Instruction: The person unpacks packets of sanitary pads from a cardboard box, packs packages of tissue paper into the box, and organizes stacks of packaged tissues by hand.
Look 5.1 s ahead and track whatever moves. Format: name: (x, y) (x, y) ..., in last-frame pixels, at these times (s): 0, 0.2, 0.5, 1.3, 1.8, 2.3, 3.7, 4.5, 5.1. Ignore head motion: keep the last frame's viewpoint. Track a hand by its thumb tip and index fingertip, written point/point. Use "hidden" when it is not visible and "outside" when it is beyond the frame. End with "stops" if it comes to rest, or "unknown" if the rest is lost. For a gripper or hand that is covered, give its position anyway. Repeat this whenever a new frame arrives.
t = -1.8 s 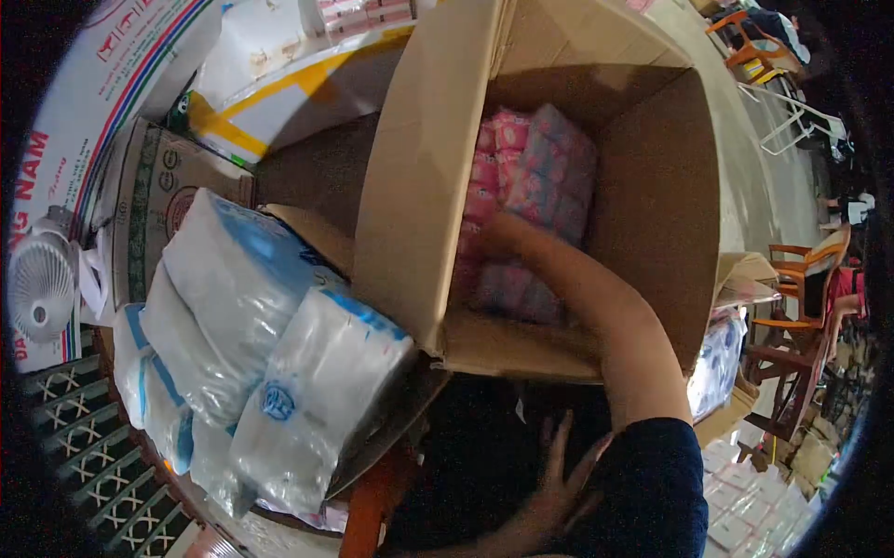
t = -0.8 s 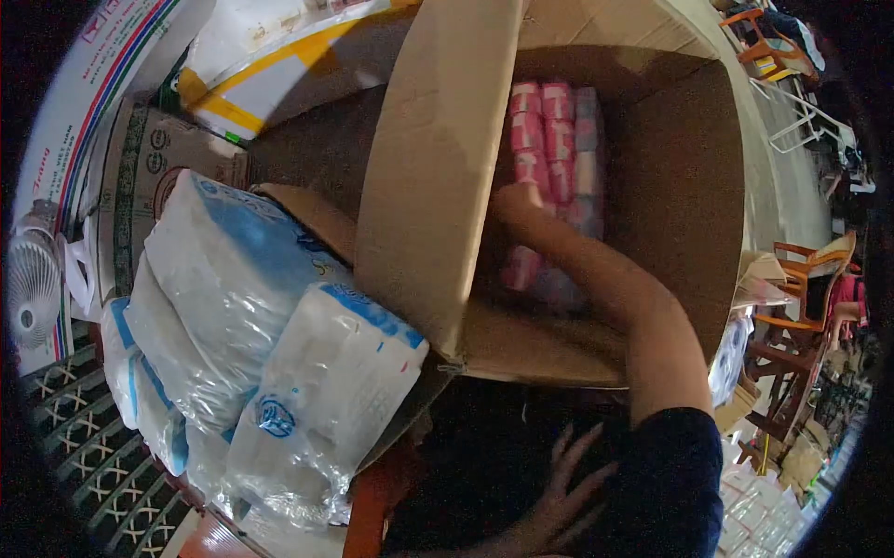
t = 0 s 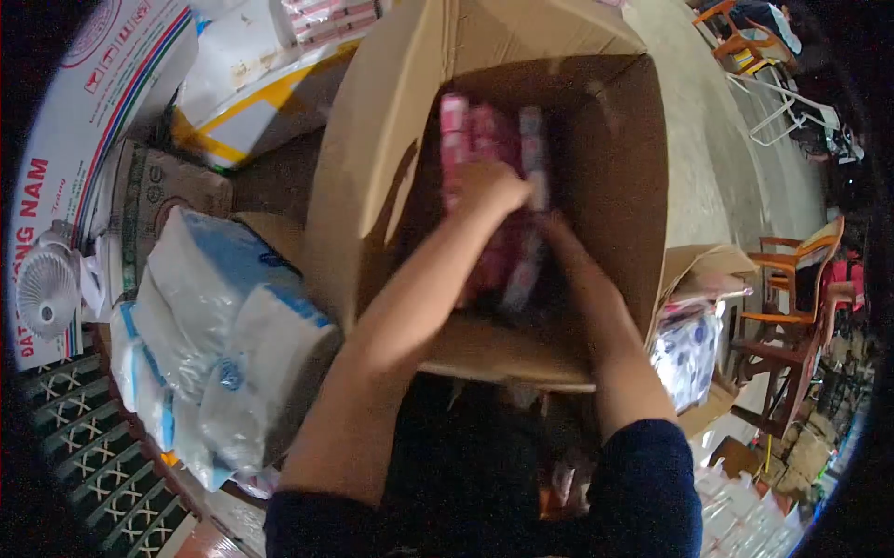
pink sanitary pad pack: (457, 174) (436, 185) (443, 200) (470, 181) hidden outside outside outside outside
pink sanitary pad pack: (489, 209) (484, 193) (486, 198) (527, 187) hidden outside outside outside outside
blue and pink floral sanitary pad pack: (531, 206) (522, 200) (520, 205) (576, 208) outside (541, 552) (567, 536) (567, 536) (577, 524)
left hand: (521, 187)/(502, 176) (454, 193)/(434, 164) (448, 177)/(436, 184) (520, 147)/(506, 104) unknown
right hand: (518, 222)/(544, 198) (501, 212)/(514, 197) (513, 210)/(514, 211) (580, 200)/(570, 206) outside outside/(550, 537) outside/(510, 531) outside/(507, 534) (509, 547)/(512, 526)

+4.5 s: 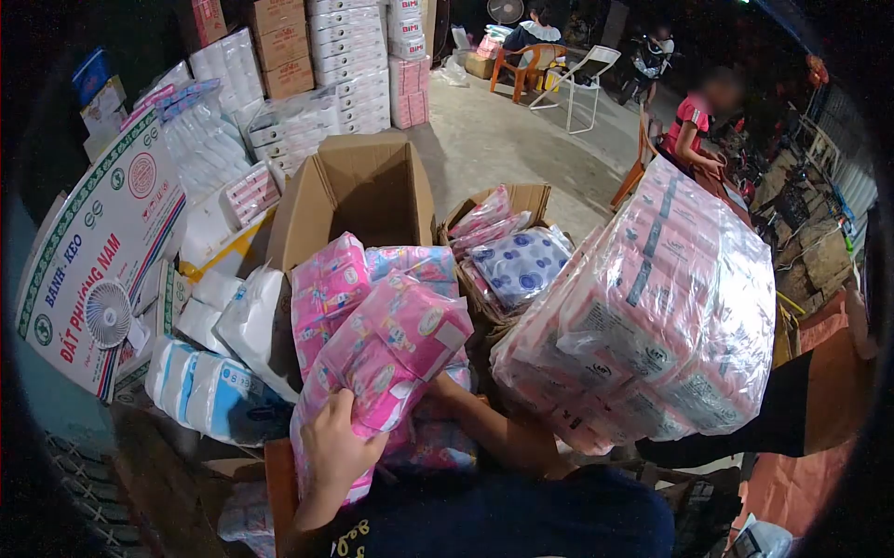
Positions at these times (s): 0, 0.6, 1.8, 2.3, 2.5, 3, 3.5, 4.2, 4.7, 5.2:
pink sanitary pad pack: (377, 370) (217, 384) (201, 532) (201, 532) (201, 532) hidden hidden hidden hidden hidden
pink sanitary pad pack: (331, 300) (354, 355) (362, 356) (332, 417) (286, 441) (207, 501) (248, 500) (246, 493) (246, 488) (240, 489)
blue and pink floral sanitary pad pack: (426, 286) (416, 308) (416, 304) (403, 333) (404, 375) (402, 368) (407, 360) (413, 359) (398, 359) (375, 367)
left hand: (384, 427)/(354, 403) (205, 436)/(174, 417) (228, 449)/(224, 442) (270, 432)/(276, 413) (223, 460)/(220, 446) (169, 509)/(168, 502) (260, 519)/(255, 518) (271, 519)/(268, 517) (254, 504)/(254, 498) (271, 469)/(268, 462)
right hand: (388, 382)/(387, 368) (382, 364)/(385, 357) (390, 360)/(389, 345) (382, 402)/(375, 386) (368, 392)/(359, 385) (384, 373)/(371, 371) (393, 369)/(381, 358) (448, 336)/(447, 339) (428, 345)/(413, 343) (422, 365)/(402, 347)

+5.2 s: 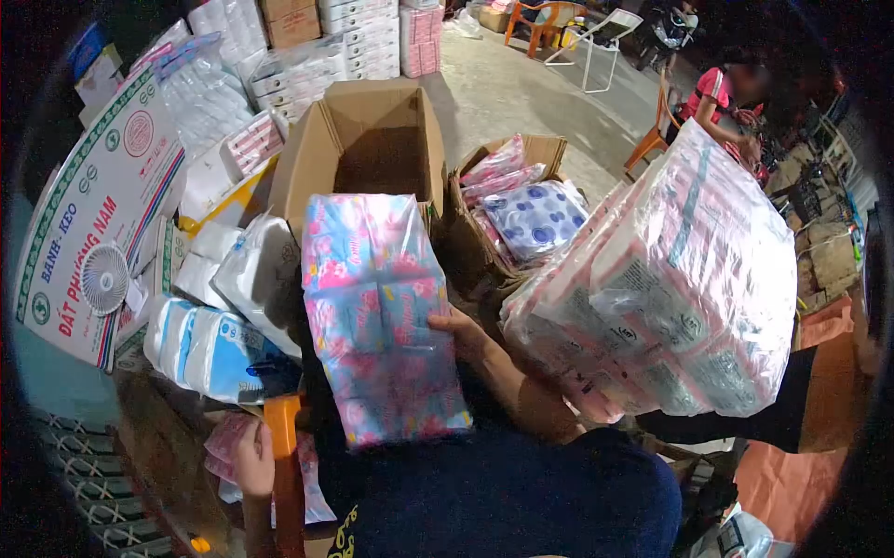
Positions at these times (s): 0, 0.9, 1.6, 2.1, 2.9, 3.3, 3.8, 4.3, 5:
blue and pink floral sanitary pad pack: (380, 318) (321, 398) (257, 501) (233, 497) (233, 497) (233, 497) (233, 497) (233, 497) hidden
white and blue tissue paper package: (265, 279) (265, 279) (265, 279) (265, 279) (265, 279) (265, 279) (273, 281) (259, 293) (192, 315)
left hand: (270, 431)/(267, 424) (240, 416)/(236, 399) (249, 542)/(248, 539) (264, 501)/(259, 494) (373, 357)/(368, 356) (278, 277)/(268, 262) (253, 254)/(246, 259) (225, 262)/(225, 283) (154, 437)/(155, 423)
right hand: (431, 317)/(410, 298) (425, 299)/(408, 304) (425, 307)/(406, 302) (420, 307)/(403, 305) (412, 312)/(402, 303) (404, 303)/(390, 301) (413, 303)/(398, 303) (416, 301)/(398, 305) (329, 302)/(294, 322)

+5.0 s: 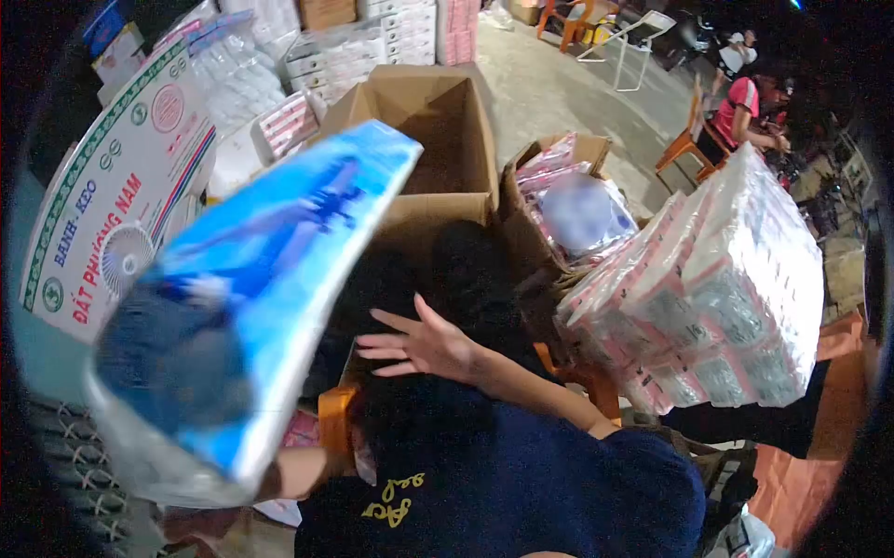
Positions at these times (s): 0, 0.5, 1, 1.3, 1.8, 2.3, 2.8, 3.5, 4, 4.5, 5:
white and blue tissue paper package: (251, 307) (433, 285) (429, 214) (420, 197) (436, 176) (437, 181) (441, 192) (438, 182) (459, 189) (430, 166) (417, 154)
left hand: (225, 463)/(226, 446) (414, 464)/(444, 463) (397, 263)/(403, 251) (390, 238)/(389, 231) (320, 430)/(365, 348) (355, 430)/(392, 400) (438, 256)/(439, 234) (404, 213)/(386, 197) (430, 219)/(415, 204) (414, 219)/(397, 203) (423, 209)/(408, 204)
right hand: (414, 294)/(367, 314) (501, 270)/(463, 269) (482, 275)/(471, 262) (469, 259)/(513, 189) (459, 175)/(452, 168) (452, 184)/(451, 182) (454, 196)/(452, 188) (450, 186)/(448, 175) (474, 186)/(474, 175) (431, 156)/(436, 136) (412, 89)/(415, 89)

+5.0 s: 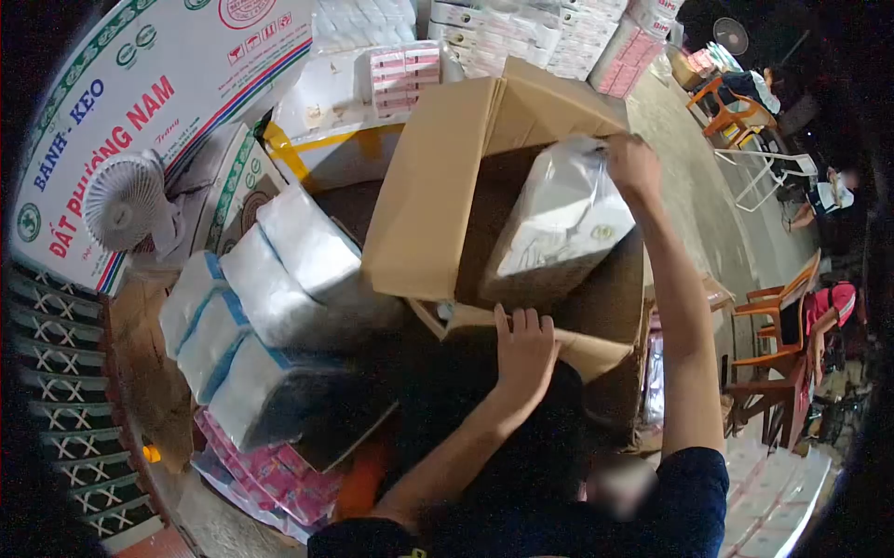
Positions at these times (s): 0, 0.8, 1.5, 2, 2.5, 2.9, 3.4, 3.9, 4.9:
white and blue tissue paper package: (562, 223) (526, 139) (572, 215) stops
white and blue tissue paper package: (272, 293) (272, 293) (272, 293) (272, 293) (272, 293) (290, 300) (312, 317) (357, 512) (487, 512)
left hand: (554, 342)/(539, 324) (556, 329)/(544, 309) outside unknown
right hand: (611, 150)/(612, 150) (536, 136)/(543, 98) (557, 401)/(585, 375) (525, 453)/(563, 429) (515, 432)/(544, 405) (525, 431)/(559, 403) (531, 434)/(563, 407) (531, 451)/(583, 423) outside/(578, 521)

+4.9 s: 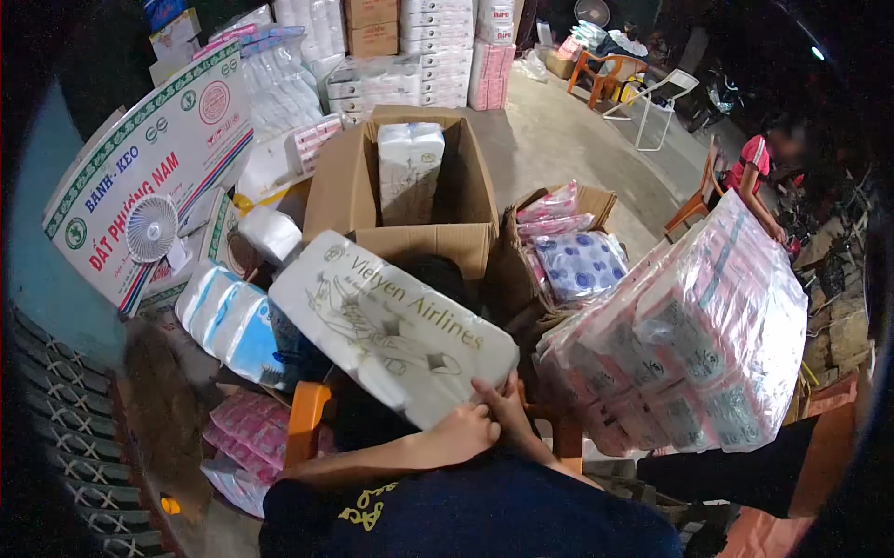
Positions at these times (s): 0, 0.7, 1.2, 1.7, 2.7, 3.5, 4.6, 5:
white and blue tissue paper package: (394, 332) (411, 245) (382, 169) (351, 162) (373, 152) (367, 170) stops
white and blue tissue paper package: (271, 233) (271, 233) (271, 233) (271, 233) (271, 233) (265, 251) (368, 124) (394, 87)
left hand: (483, 440)/(480, 432) (301, 550)/(375, 543) (433, 354)/(428, 341) (421, 360)/(419, 356) (424, 365)/(417, 359) (368, 304)/(374, 301) (340, 198)/(316, 165) (375, 130)/(368, 116)
right hand: (476, 382)/(499, 357) (510, 287)/(578, 220) (400, 209)/(427, 108) (376, 168)/(354, 127) (353, 172)/(353, 146) (277, 281)/(284, 233) (513, 51)/outside (454, 56)/(460, 20)

